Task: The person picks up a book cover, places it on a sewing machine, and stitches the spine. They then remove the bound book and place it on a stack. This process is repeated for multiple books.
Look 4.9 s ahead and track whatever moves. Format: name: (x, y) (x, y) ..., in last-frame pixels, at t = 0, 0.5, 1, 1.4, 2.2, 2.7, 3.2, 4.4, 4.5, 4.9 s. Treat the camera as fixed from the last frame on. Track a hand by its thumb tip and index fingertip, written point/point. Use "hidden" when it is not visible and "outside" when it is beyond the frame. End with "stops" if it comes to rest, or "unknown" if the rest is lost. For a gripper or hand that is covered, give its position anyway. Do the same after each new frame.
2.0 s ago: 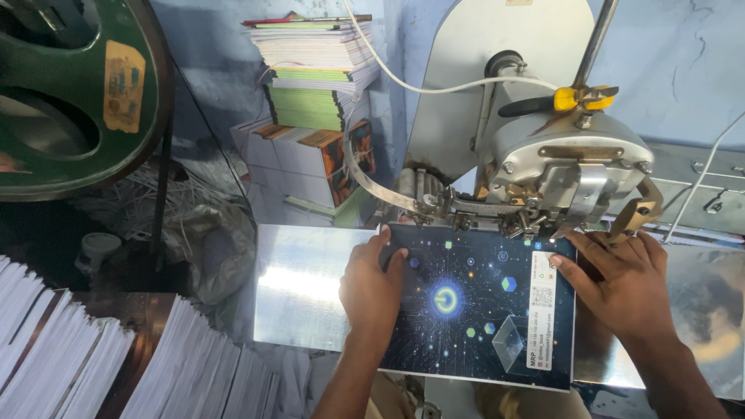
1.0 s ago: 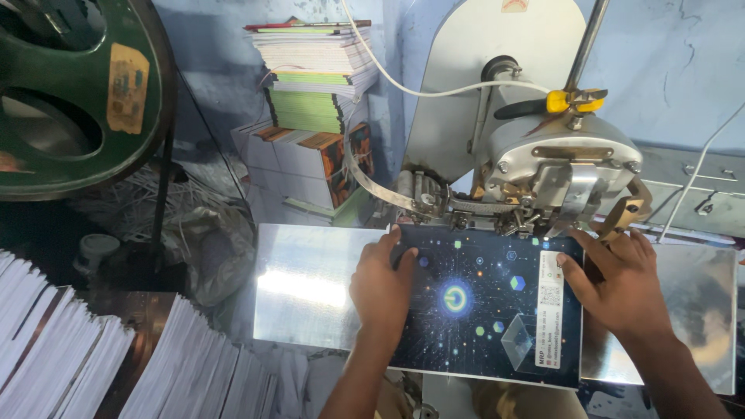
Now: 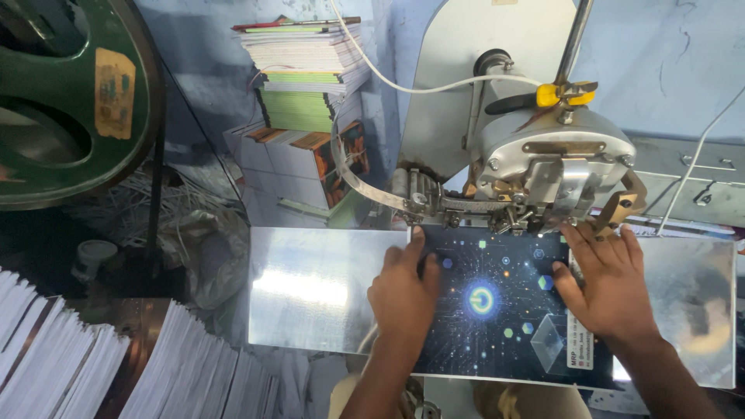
notebook with dark blue futuristic cover: (512, 305) (523, 305) (536, 304) (537, 303) (550, 304) (563, 305) (573, 307) (601, 310) stops
left hand: (432, 260)/(418, 233) (434, 262)/(433, 239) (446, 262)/(445, 239) (448, 261)/(447, 237) (459, 264)/(459, 239) (470, 265)/(469, 239) (481, 270)/(480, 242) (508, 277)/(504, 252) stops
right hand: (557, 270)/(566, 224) (569, 270)/(578, 226) (583, 267)/(599, 228) (585, 268)/(599, 228) (587, 264)/(608, 231) (545, 270)/(552, 230) (546, 266)/(563, 224) (574, 269)/(595, 234) stops

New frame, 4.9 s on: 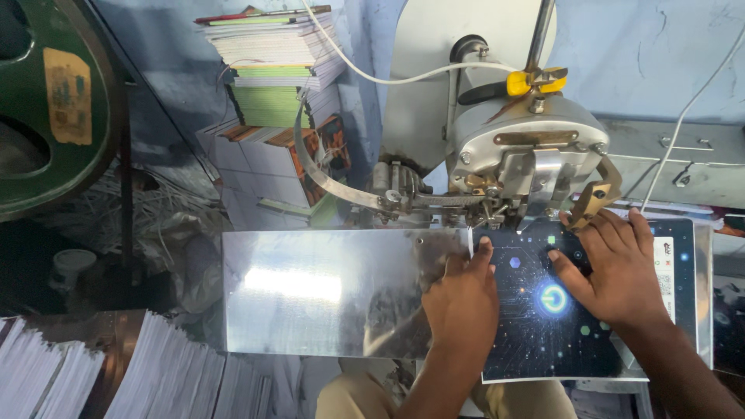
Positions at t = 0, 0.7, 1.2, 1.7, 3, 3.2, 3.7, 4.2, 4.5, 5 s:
notebook with dark blue futuristic cover: (584, 300) (594, 298) (608, 299) (643, 296) outside outside outside outside outside outside
left hand: (491, 270)/(487, 243) (495, 277)/(489, 242) (504, 287)/(496, 242) (523, 299)/(497, 243) (524, 312)/(499, 245) (524, 307)/(486, 238) (715, 347)/(644, 268) outside outside outside
right hand: (556, 259)/(573, 218) (574, 264)/(578, 224) (626, 277)/(600, 213) (664, 267)/(644, 230) outside outside outside outside outside (731, 402)/outside

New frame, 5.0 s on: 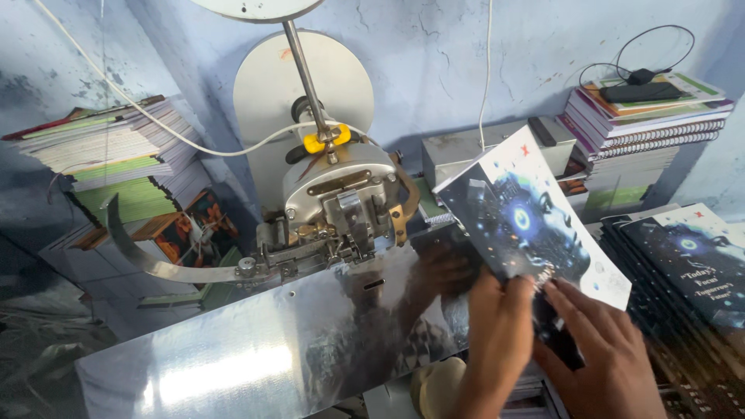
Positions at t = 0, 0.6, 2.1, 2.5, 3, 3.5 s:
notebook with dark blue futuristic cover: (533, 239) (514, 262) (562, 262) (617, 262) (590, 301) (552, 280)
left hand: (525, 276)/(535, 266) (478, 280)/(484, 260) (483, 278)/(484, 269) (484, 287)/(485, 278) (482, 288)/(484, 280) (477, 288)/(481, 280)
right hand: (533, 342)/(554, 287) (547, 348)/(578, 335) (603, 333)/(611, 309) (648, 336)/(649, 325) (588, 373)/(593, 349) (547, 335)/(551, 337)

